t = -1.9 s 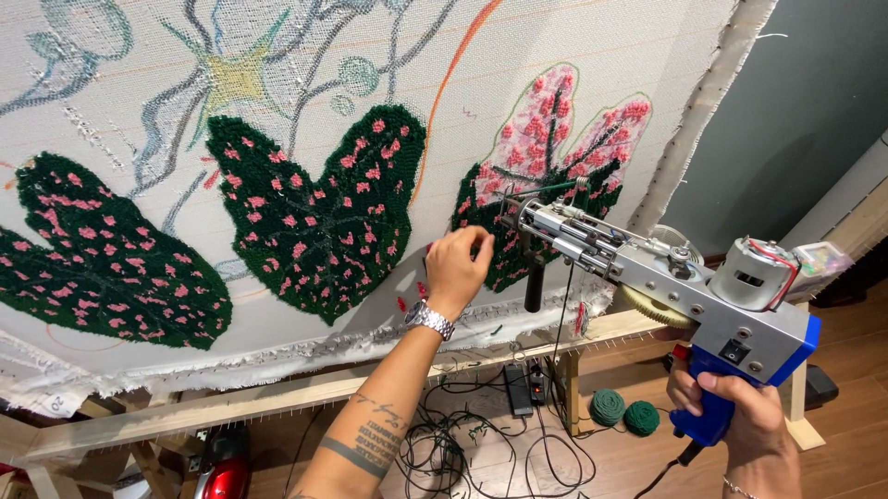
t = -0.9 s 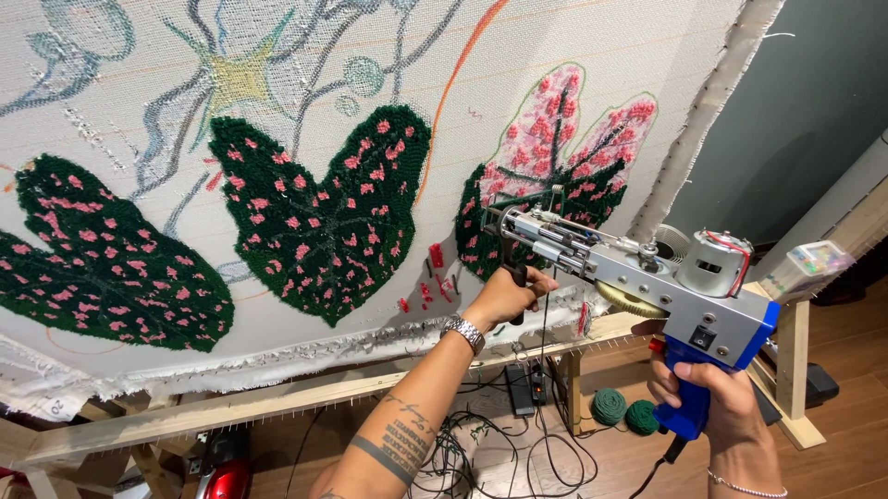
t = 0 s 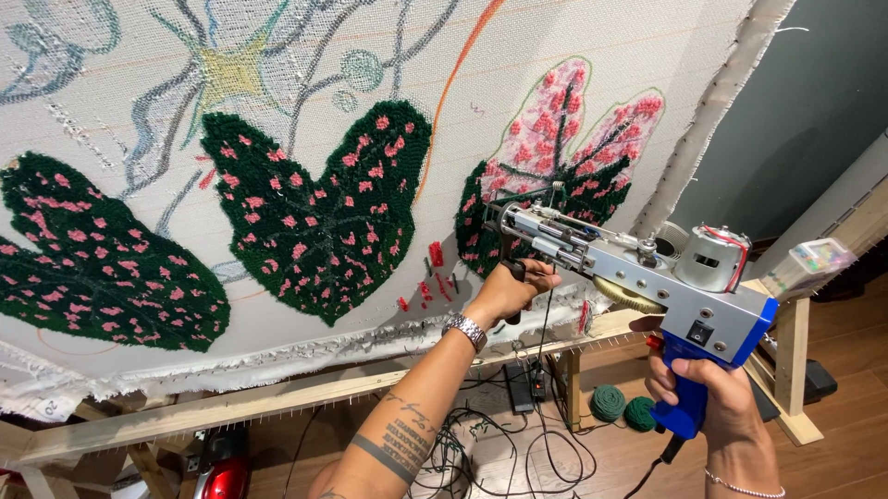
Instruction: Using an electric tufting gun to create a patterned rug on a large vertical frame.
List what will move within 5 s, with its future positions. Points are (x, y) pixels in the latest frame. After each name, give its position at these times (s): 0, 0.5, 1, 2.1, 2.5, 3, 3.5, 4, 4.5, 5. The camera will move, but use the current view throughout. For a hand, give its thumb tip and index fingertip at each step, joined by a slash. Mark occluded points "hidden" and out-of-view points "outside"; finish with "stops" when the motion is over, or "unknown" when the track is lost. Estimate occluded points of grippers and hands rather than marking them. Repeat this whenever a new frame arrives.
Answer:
blue and silver electric tufting gun: (663, 295) (647, 288) (625, 289) (636, 274) (638, 270) (683, 277) (737, 289) (752, 294) (737, 291) (730, 290)
left hand: (558, 281)/(551, 281) (551, 273)/(546, 274) (535, 262)/(528, 264) (540, 248)/(533, 243) (538, 239)/(534, 232) (558, 251)/(555, 235) (594, 258)/(603, 259) (592, 255)/(605, 252) (579, 265)/(593, 264) (575, 262)/(588, 265)
right hand: (682, 362)/(663, 338) (662, 357)/(643, 330) (618, 344)/(619, 341) (631, 337)/(615, 319) (633, 333)/(618, 315) (690, 349)/(667, 322) (754, 373)/(724, 327) (743, 358)/(718, 327) (733, 367)/(696, 332) (733, 365)/(707, 334)

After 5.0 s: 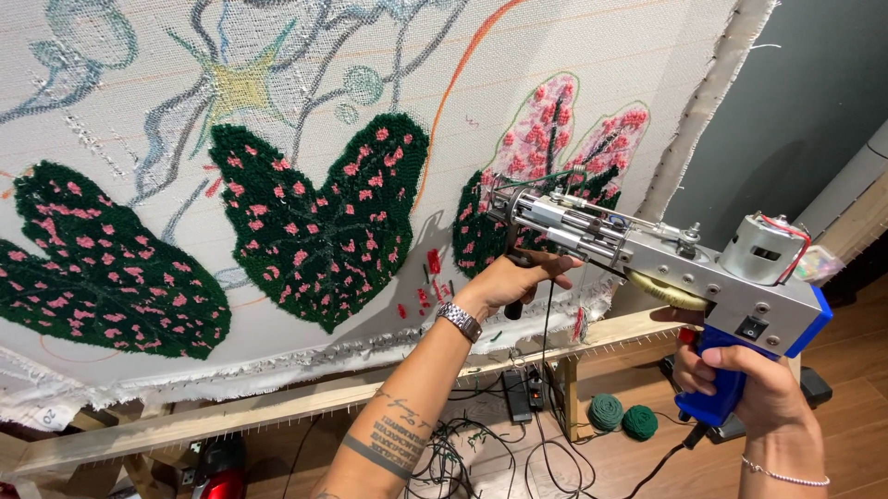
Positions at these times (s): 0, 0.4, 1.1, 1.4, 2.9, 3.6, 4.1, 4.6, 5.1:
blue and silver electric tufting gun: (709, 284) (709, 282) (675, 285) (674, 282) (622, 278) (628, 277) (627, 276) (627, 273) (638, 268)
left hand: (564, 262)/(577, 265) (555, 277)/(570, 281) (544, 287)/(555, 289) (548, 287)/(554, 289) (533, 255)/(531, 264) (530, 255)/(534, 257) (528, 251)/(536, 248) (533, 240)/(539, 239) (519, 249)/(535, 236)
right hand: (715, 355)/(691, 328) (721, 356)/(706, 326) (689, 349)/(665, 328) (683, 343)/(663, 321) (622, 342)/(609, 330) (624, 340)/(603, 322) (627, 338)/(602, 317) (627, 333)/(615, 309) (642, 330)/(639, 327)

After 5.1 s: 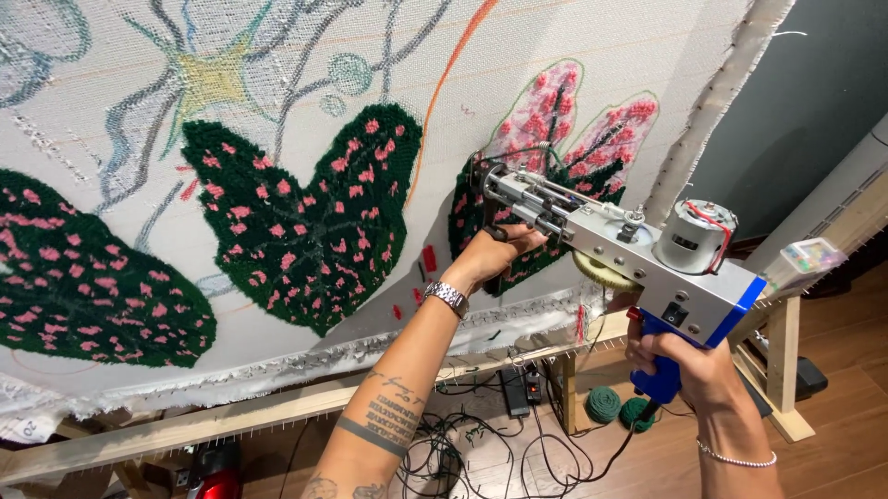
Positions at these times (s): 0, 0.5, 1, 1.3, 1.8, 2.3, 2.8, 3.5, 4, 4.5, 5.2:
blue and silver electric tufting gun: (647, 272) (714, 296) (727, 299) (743, 298) (721, 303) (705, 303) (688, 298) (677, 292) (631, 289) (619, 291) (632, 287)
left hand: (520, 248)/(537, 234) (577, 257)/(582, 267) (564, 265)/(572, 253) (469, 212)/(490, 216) (498, 237)/(506, 242) (557, 275)/(559, 250) (564, 280)/(563, 283) (561, 284)/(555, 285) (534, 265)/(530, 259) (529, 260)/(524, 253) (534, 256)/(529, 245)
right hand: (653, 340)/(649, 336) (731, 378)/(711, 333) (746, 387)/(705, 349) (765, 388)/(727, 339) (742, 388)/(709, 357) (732, 385)/(706, 345) (711, 372)/(684, 352) (699, 363)/(674, 326) (638, 361)/(624, 343) (620, 359)/(608, 342) (638, 357)/(613, 332)

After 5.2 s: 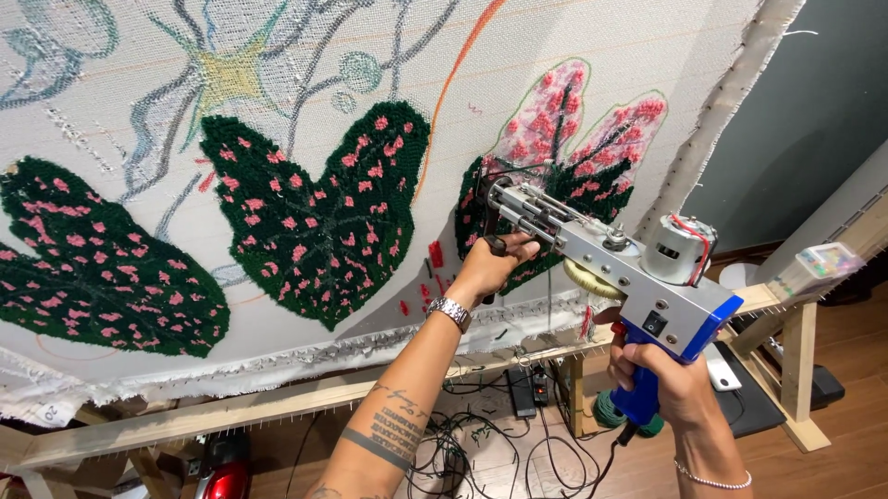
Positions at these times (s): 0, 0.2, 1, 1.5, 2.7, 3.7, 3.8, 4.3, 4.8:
blue and silver electric tufting gun: (630, 281) (631, 279) (640, 276) (654, 277) (704, 301) (741, 289) (736, 289) (726, 293) (712, 293)
left hand: (535, 252)/(530, 241) (533, 251)/(531, 240) (536, 244)/(531, 239) (535, 245)/(537, 241) (563, 273)/(573, 279) (567, 263)/(580, 262) (566, 268)/(582, 268) (559, 279)/(576, 277) (552, 294)/(563, 296)
right hand: (632, 349)/(608, 325) (630, 349)/(608, 325) (640, 347)/(618, 322) (651, 331)/(644, 318) (721, 372)/(698, 344) (758, 368)/(717, 302) (756, 369)/(713, 311) (748, 377)/(698, 334) (732, 371)/(699, 331)

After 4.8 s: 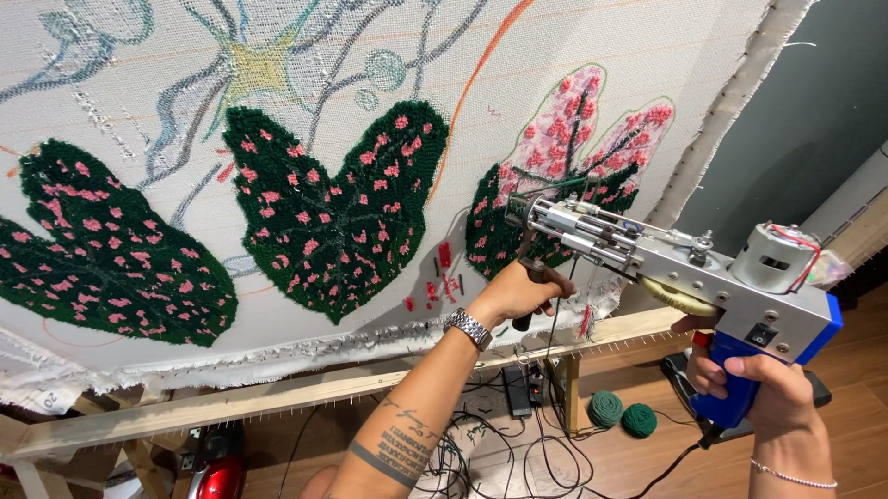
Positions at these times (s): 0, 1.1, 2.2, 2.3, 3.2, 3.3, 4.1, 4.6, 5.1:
blue and silver electric tufting gun: (720, 290) (691, 286) (645, 272) (648, 270) (665, 260) (667, 260) (757, 284) (761, 293) (757, 294)
left hand: (562, 289)/(572, 291) (564, 293)/(544, 297) (538, 252)/(543, 244) (539, 249)/(545, 242) (546, 237)/(551, 228) (548, 231)/(549, 221) (602, 254)/(609, 263) (594, 253)/(599, 255) (492, 213)/(503, 214)
right hand: (739, 364)/(706, 326) (710, 353)/(685, 321) (651, 335)/(630, 312) (656, 335)/(631, 313) (676, 329)/(645, 305) (679, 326)/(655, 300) (788, 367)/(740, 301) (776, 367)/(746, 307) (780, 375)/(730, 334)

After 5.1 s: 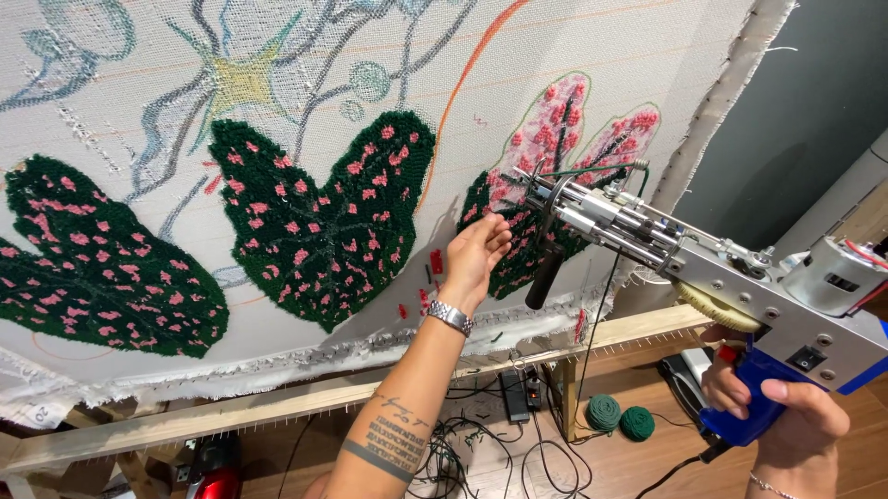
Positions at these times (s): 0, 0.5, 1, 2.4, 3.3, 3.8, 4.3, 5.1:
blue and silver electric tufting gun: (752, 301) (751, 305) (743, 310) (734, 308) (735, 312) (695, 296) (693, 292) (653, 286)
left hand: (488, 220)/(499, 220) (505, 213)/(490, 209) (518, 256)/(514, 254) (563, 290)/(584, 286) (581, 299)/(580, 305) (561, 275)/(564, 278) (560, 273)/(560, 279) (537, 246)/(540, 248)
right hand: (776, 382)/(726, 340) (767, 383)/(728, 326) (773, 391)/(730, 332) (742, 386)/(697, 341) (749, 391)/(724, 353) (709, 371)/(679, 345) (709, 365)/(692, 340) (655, 350)/(635, 327)

